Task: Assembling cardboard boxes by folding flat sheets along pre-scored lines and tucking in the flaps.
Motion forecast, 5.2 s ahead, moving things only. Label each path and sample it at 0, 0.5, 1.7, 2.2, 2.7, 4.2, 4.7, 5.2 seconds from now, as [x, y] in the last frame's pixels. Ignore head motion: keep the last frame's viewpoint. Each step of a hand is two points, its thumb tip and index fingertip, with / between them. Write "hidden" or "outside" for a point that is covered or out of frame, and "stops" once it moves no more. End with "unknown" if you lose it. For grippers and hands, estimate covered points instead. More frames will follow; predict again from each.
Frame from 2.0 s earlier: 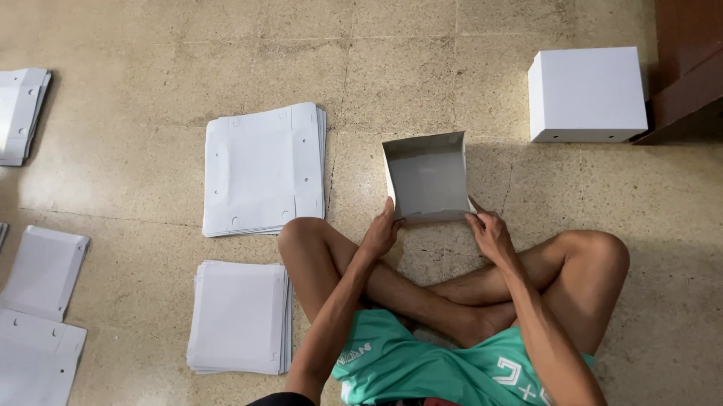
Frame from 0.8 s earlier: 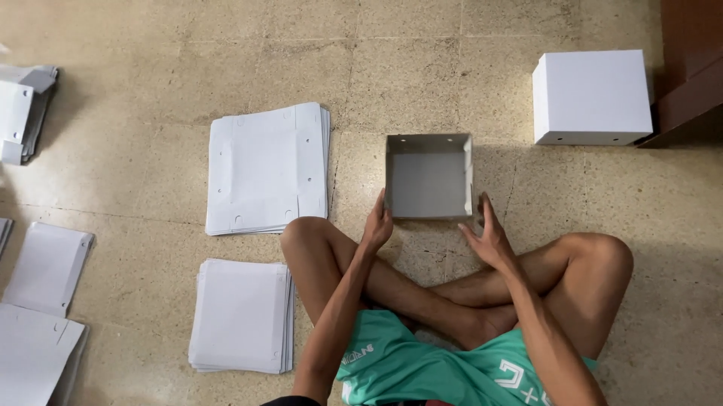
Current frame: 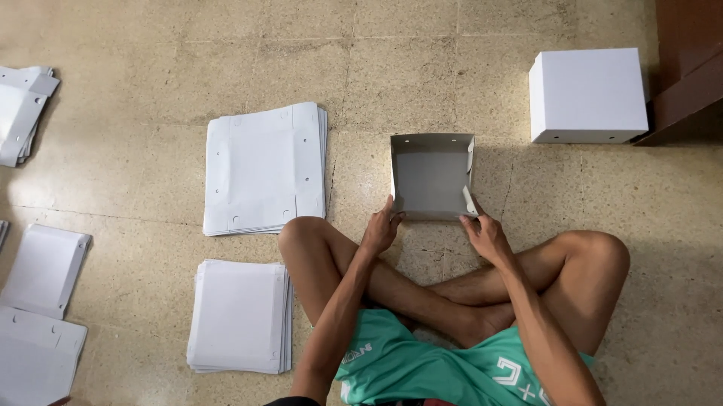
left hand: [404, 215]/[390, 196] [390, 200]/[384, 192] [377, 197]/[369, 195] [282, 276]/[278, 267] [259, 350]/[228, 350] [261, 344]/[231, 342] stops
right hand: [467, 221]/[476, 204] [476, 202]/[480, 190] [471, 203]/[468, 196] [494, 209]/[520, 204] [300, 260]/[304, 233] [234, 277]/[243, 264] [238, 272]/[246, 262] [237, 272]/[245, 260]

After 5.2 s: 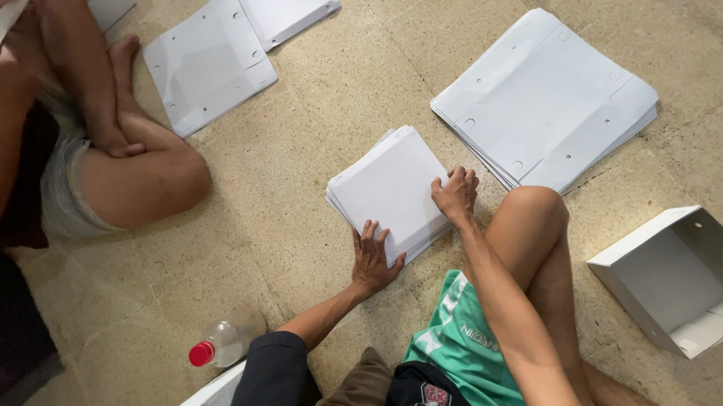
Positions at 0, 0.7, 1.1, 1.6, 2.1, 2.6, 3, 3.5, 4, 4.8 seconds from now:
right hand: [437, 181]/[449, 177] [439, 182]/[450, 179] [438, 174]/[450, 180] [434, 179]/[440, 165] [436, 179]/[440, 170] [451, 199]/[439, 193] [450, 218]/[436, 204] [449, 230]/[433, 206] [447, 232]/[432, 205] [450, 220]/[444, 211]

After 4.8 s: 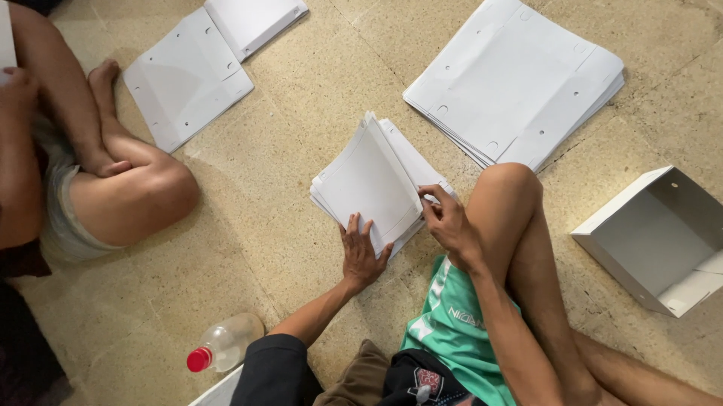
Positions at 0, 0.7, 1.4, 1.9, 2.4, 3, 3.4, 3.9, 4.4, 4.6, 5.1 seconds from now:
open cardboard box with gray interior: [657, 240] [657, 240] [657, 240] [657, 240] [657, 240] [720, 157] [701, 124] [707, 119] stops
white and gray cardboard lid sheet: [368, 185] [374, 186] [460, 131] outside outside outside [660, 267] [659, 269] [689, 283] outside [687, 265]
left hand: [392, 244]/[371, 221] [391, 246]/[371, 222] [390, 247]/[365, 223] [398, 234]/[385, 222] [632, 267]/[646, 253] [628, 180]/[623, 179] [617, 151]/[624, 148] [629, 162]/[646, 143] [634, 170]/[645, 158] [637, 208]/[651, 195] [610, 245]/[604, 225]
right hand: [426, 204]/[418, 196] [423, 182]/[434, 179] [534, 173]/[530, 171] outside outside outside [584, 262]/[592, 261] [675, 272]/[708, 285] outside [708, 321]/[698, 321] [699, 328]/[676, 330]

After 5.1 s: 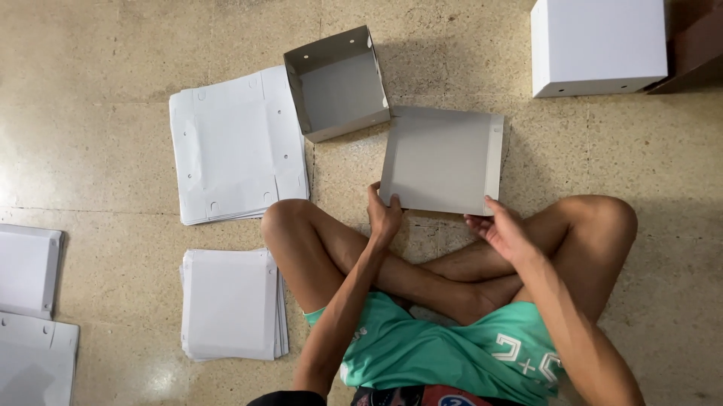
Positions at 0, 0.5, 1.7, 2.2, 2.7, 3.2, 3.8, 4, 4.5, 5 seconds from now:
left hand: [392, 194]/[380, 182] [475, 235]/[467, 212] [466, 205]/[469, 201] [463, 205]/[466, 203] [464, 206]/[467, 204] [464, 204]/[466, 202] [465, 205]/[469, 203] [464, 208]/[470, 205] [456, 214]/[460, 210] [456, 226]/[460, 225]
right hand: [487, 195]/[484, 204] [476, 206]/[479, 215] [473, 204]/[475, 207] [472, 205]/[473, 207] [471, 202]/[472, 208] [471, 203]/[472, 207] [471, 203]/[469, 205] [471, 203]/[469, 205] [468, 210]/[463, 212] [468, 214]/[471, 224]

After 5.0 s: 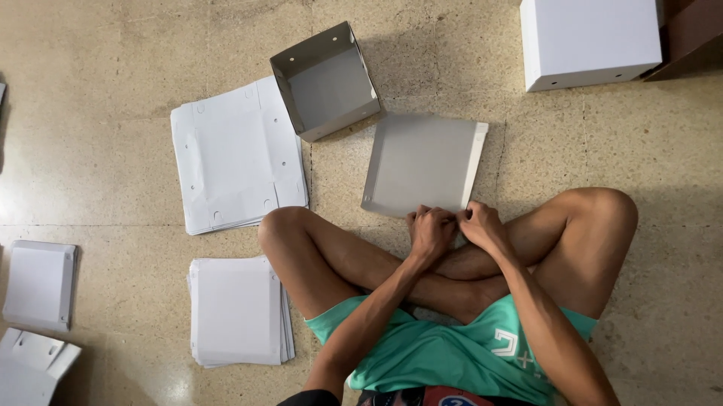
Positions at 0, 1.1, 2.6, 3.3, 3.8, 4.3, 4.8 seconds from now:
white and gray cardboard lid sheet: [425, 166] [412, 186] [408, 192] [410, 193] stops
left hand: [451, 225]/[455, 224] [457, 125]/[455, 129] [457, 157]/[458, 154] [458, 161]/[460, 156] [461, 167]/[463, 161] [459, 167]/[462, 158] [449, 167]/[453, 157]
right hand: [463, 213]/[467, 223] [461, 221]/[467, 230] [465, 157]/[464, 158] [465, 158]/[464, 159] [466, 157]/[464, 166] [464, 159]/[463, 166] [459, 160]/[466, 166]

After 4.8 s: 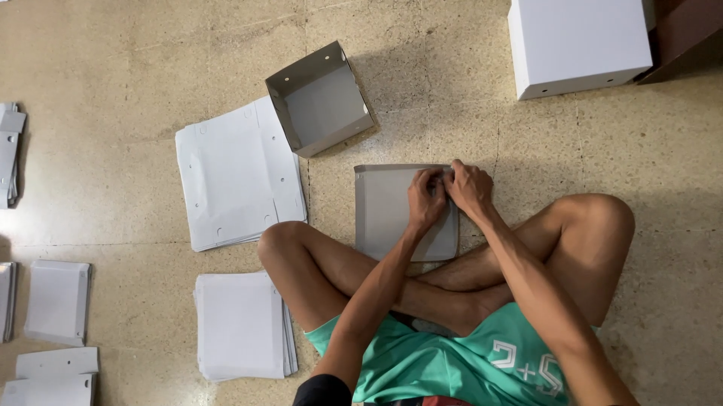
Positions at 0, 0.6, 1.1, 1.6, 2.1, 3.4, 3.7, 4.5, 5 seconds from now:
white and gray cardboard lid sheet: [406, 212] [417, 190] [417, 198] [418, 200] [420, 202] [419, 189] [420, 170] [404, 173] [402, 171]
left hand: [439, 182]/[443, 172] [415, 181]/[418, 167] [360, 169]/[351, 162] [363, 168]/[368, 169] [367, 169]/[369, 169] [365, 166]/[360, 162] [365, 174]/[366, 165] [433, 225]/[436, 223] [432, 217]/[434, 215]
right hand: [451, 173]/[457, 179] [478, 199]/[487, 211] [422, 188]/[428, 180] [383, 191]/[382, 167] [452, 153]/[452, 145] [465, 158]/[466, 154] [475, 197]/[479, 192] [446, 209]/[446, 220] [443, 211]/[445, 215]

